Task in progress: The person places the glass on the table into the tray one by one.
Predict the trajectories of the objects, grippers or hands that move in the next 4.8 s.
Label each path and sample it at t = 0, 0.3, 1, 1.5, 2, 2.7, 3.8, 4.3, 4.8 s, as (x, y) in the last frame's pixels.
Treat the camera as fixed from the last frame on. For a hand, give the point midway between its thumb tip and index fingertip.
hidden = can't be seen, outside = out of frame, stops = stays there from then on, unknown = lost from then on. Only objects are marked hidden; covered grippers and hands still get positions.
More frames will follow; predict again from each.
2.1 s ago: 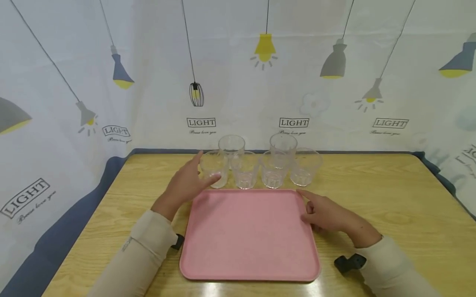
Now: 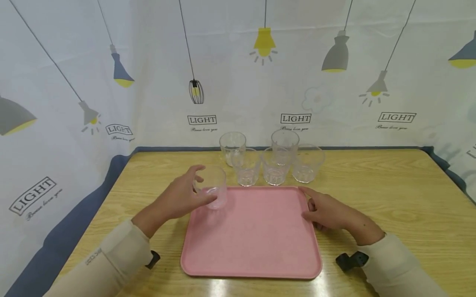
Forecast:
clear faceted glass tumbler: (247, 167) (247, 167) (247, 167) (247, 167) (247, 167) (247, 168) (245, 164) (245, 170) (241, 192)
left hand: (213, 179) (213, 181) (214, 181) (225, 168) (245, 158) (257, 160) (253, 154) (253, 162) (249, 183)

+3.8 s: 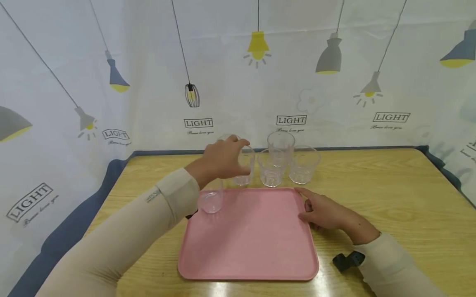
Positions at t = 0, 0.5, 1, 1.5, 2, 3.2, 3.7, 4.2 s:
clear faceted glass tumbler: (241, 166) (241, 173) (237, 194) (220, 217) (206, 226) stops
left hand: (249, 156) (249, 164) (244, 185) (231, 207) (218, 216) (218, 217) (218, 189) (223, 167)

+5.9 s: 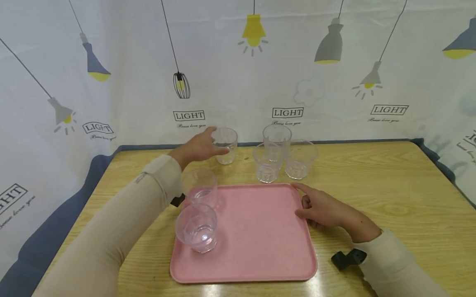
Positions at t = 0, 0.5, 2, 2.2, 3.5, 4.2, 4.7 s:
clear glass tumbler: (225, 146) (222, 147) (237, 180) (238, 184) (236, 188) stops
left hand: (224, 139) (222, 141) (238, 176) (239, 178) (210, 158) (183, 180) (190, 190)

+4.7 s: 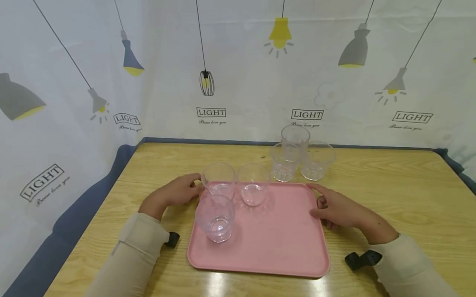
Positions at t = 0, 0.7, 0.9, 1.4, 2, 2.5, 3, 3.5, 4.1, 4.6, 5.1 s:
clear faceted glass tumbler: (318, 161) (318, 161) (318, 161) (318, 161) (317, 161) (320, 163) (321, 168) (313, 173) (291, 191) (277, 205) (263, 214)
right hand: (304, 195) (305, 190) (311, 179) (323, 151) (319, 152) (320, 155) (321, 154) (311, 160) (288, 181) (273, 196) (260, 206)

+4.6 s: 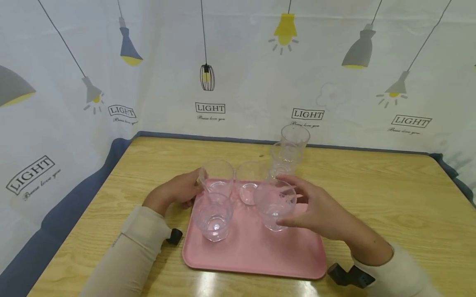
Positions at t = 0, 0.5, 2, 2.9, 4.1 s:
clear faceted glass tumbler: (276, 205) (261, 214) (256, 219) stops
right hand: (274, 196) (260, 206) (256, 211) (294, 161) (286, 155)

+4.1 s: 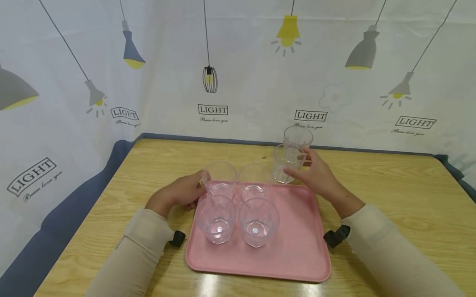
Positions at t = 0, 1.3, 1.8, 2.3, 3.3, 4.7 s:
clear faceted glass tumbler: (288, 164) (297, 169) (297, 186) (295, 190) stops
right hand: (289, 157) (299, 163) (301, 180) (299, 185) (311, 168) (299, 137)

